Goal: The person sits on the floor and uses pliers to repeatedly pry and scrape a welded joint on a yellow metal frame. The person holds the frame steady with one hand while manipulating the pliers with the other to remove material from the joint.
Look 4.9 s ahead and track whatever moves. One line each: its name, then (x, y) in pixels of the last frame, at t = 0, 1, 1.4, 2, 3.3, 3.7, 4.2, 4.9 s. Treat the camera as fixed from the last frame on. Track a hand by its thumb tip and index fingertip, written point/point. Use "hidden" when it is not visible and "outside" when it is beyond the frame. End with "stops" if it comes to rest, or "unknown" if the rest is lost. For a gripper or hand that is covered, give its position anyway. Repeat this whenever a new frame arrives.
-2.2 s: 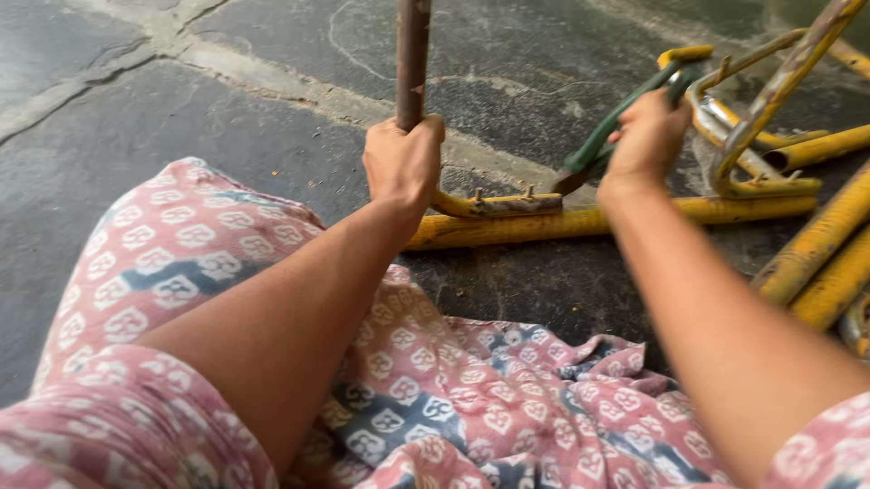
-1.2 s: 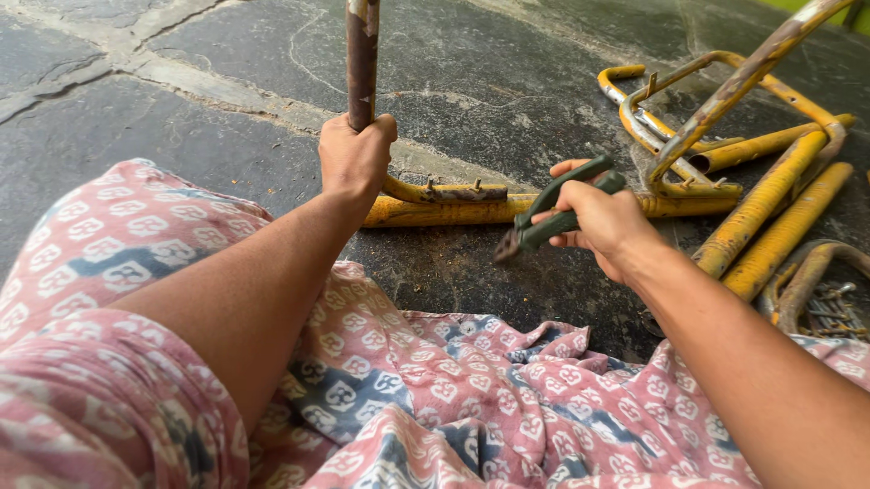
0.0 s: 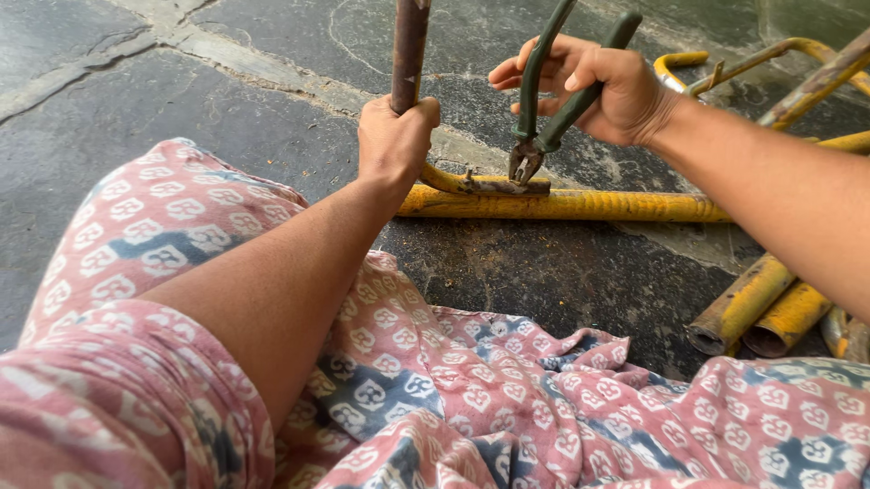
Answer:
right hand: (577, 89)/(528, 74) (542, 73)/(531, 61) (577, 94)/(507, 49) (582, 71)/(531, 31) (543, 82)/(510, 73) (532, 70)/(524, 55) (585, 100)/(508, 58) (584, 96)/(544, 53)

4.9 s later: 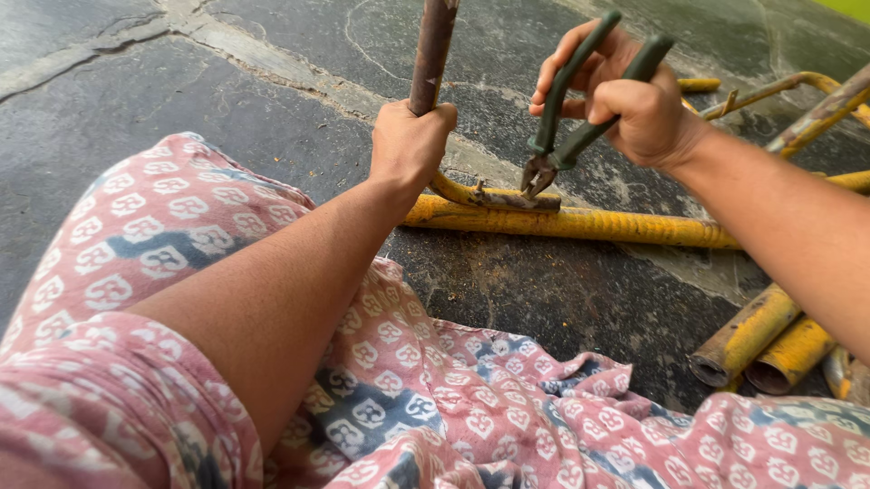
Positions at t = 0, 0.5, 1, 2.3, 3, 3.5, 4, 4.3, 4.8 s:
green-handled pliers: (574, 115) (575, 119) (578, 124) (555, 125) (672, 187) (604, 338) (570, 322) (601, 346) (582, 297)
yellow metal frame with rusty arch and crossbar: (574, 223) (578, 225) (578, 226) (574, 222) (573, 226) (593, 233) (591, 241) (589, 260) (591, 252)
left hand: (449, 122)/(439, 136) (450, 123)/(443, 137) (447, 123)/(438, 138) (444, 119)/(439, 137) (438, 125)/(434, 132) (440, 125)/(434, 138) (432, 145)/(422, 153) (424, 154)/(413, 165) (431, 143)/(422, 155)
right hand: (604, 118)/(566, 71) (606, 114)/(562, 72) (590, 104)/(562, 41) (560, 109)/(526, 80) (688, 159)/(660, 188) (614, 305)/(603, 317) (550, 361)/(595, 314) (558, 334)/(565, 350) (575, 307)/(591, 300)

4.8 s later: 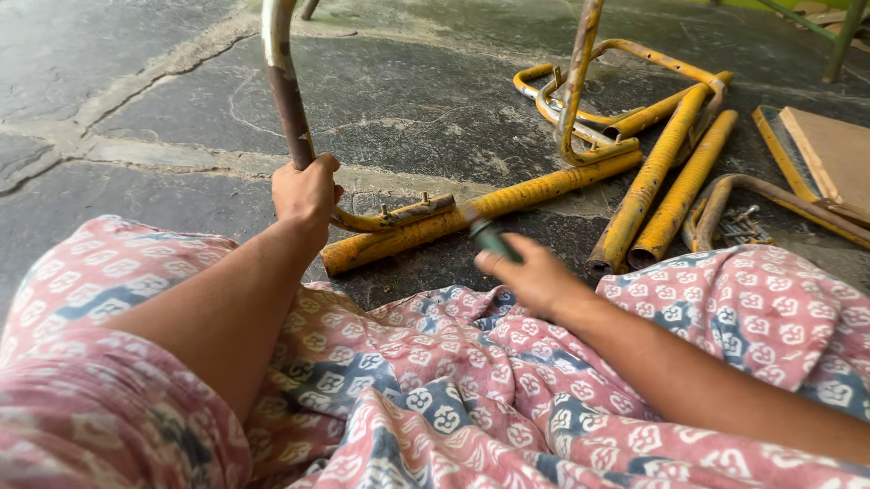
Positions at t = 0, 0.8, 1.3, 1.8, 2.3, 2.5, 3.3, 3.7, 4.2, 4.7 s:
green-handled pliers: (492, 242) (449, 243) (504, 225) (442, 256) (451, 246) (495, 234) (447, 253) (440, 249) (486, 232) (417, 261)
right hand: (487, 250)/(502, 242) (436, 253)/(456, 257) (455, 249)/(482, 251) (429, 264)/(460, 252) (423, 260)/(457, 247) (453, 247)/(482, 239) (433, 264)/(467, 238) (421, 269)/(460, 236) (434, 252)/(483, 231) (407, 288)/(452, 241)

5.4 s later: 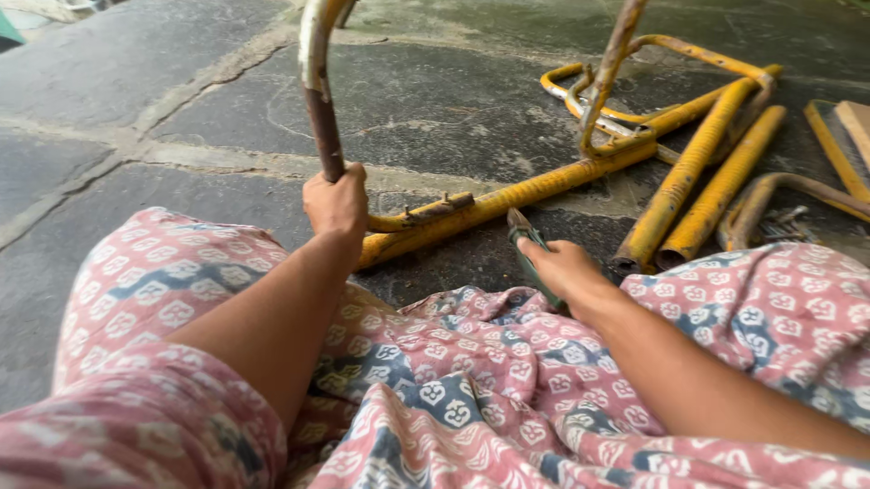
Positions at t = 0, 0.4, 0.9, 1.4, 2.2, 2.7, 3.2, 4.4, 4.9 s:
green-handled pliers: (533, 255) (542, 262) (536, 264) (505, 278) (494, 275) (502, 247) (474, 120) (451, 120) (435, 119)
right hand: (515, 245)/(541, 250) (542, 283)/(549, 273) (533, 279)/(537, 269) (545, 275)/(492, 260) (519, 309)/(507, 294) (491, 245)/(494, 237) (471, 65)/(499, 90) (436, 62)/(449, 86) (426, 64)/(408, 100)

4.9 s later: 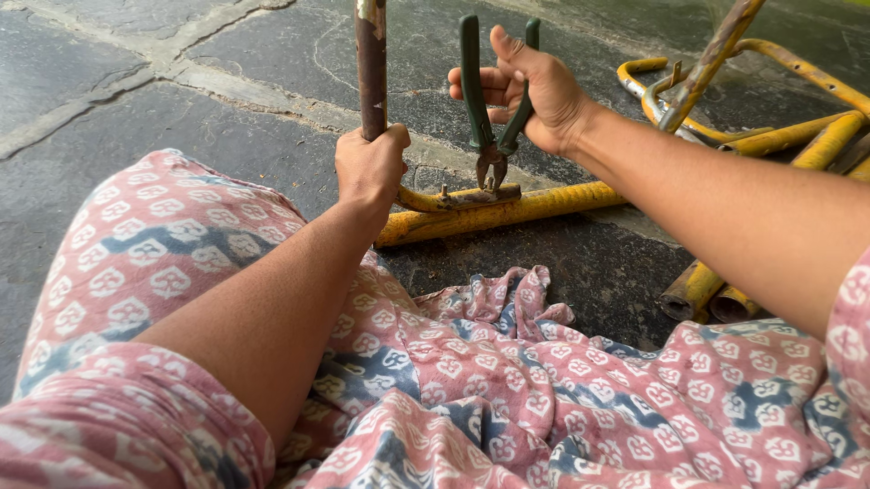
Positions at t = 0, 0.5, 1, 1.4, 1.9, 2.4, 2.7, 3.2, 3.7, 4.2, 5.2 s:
green-handled pliers: (495, 109) (507, 108) (495, 107) (497, 106) (499, 106) (561, 133) (624, 139) (561, 125) (535, 112) (528, 106) (512, 105)
yellow metal frame with rusty arch and crossbar: (546, 202) (545, 202) (543, 201) (544, 199) (548, 201) (566, 229) (573, 199) (564, 201) (558, 200) stops
left hand: (401, 137)/(395, 149) (402, 138)/(396, 150) (405, 139)/(398, 150) (406, 137)/(399, 148) (398, 127)/(399, 149) (401, 144)/(403, 166) (402, 128)/(398, 152) (405, 128)/(399, 148) stops
right hand: (500, 42)/(468, 80) (518, 50)/(469, 43) (501, 71)/(454, 69) (514, 82)/(472, 75) (503, 79)/(470, 69) (556, 78)/(554, 59) (624, 101)/(621, 93) (594, 122)/(569, 75) (565, 91)/(509, 61) (553, 80)/(498, 57) (508, 60)/(479, 54)

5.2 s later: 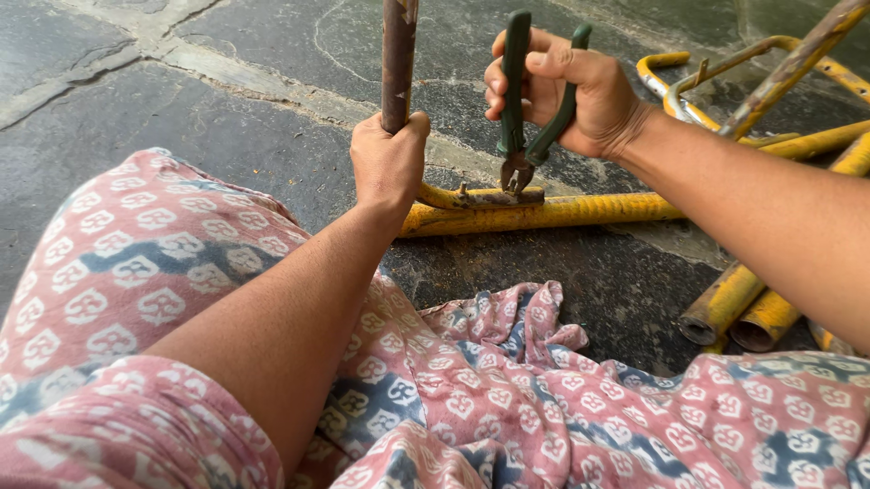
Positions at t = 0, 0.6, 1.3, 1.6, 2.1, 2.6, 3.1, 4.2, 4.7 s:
green-handled pliers: (533, 111) (535, 103) (528, 102) (524, 102) (522, 100) (524, 100) (534, 103) (523, 107) (553, 107)
right hand: (533, 63)/(500, 53) (541, 63)/(510, 50) (523, 69)/(492, 48) (519, 75)/(485, 52) (521, 73)/(490, 48) (532, 63)/(493, 45) (557, 81)/(509, 35) (523, 66)/(506, 50) (572, 73)/(580, 41)

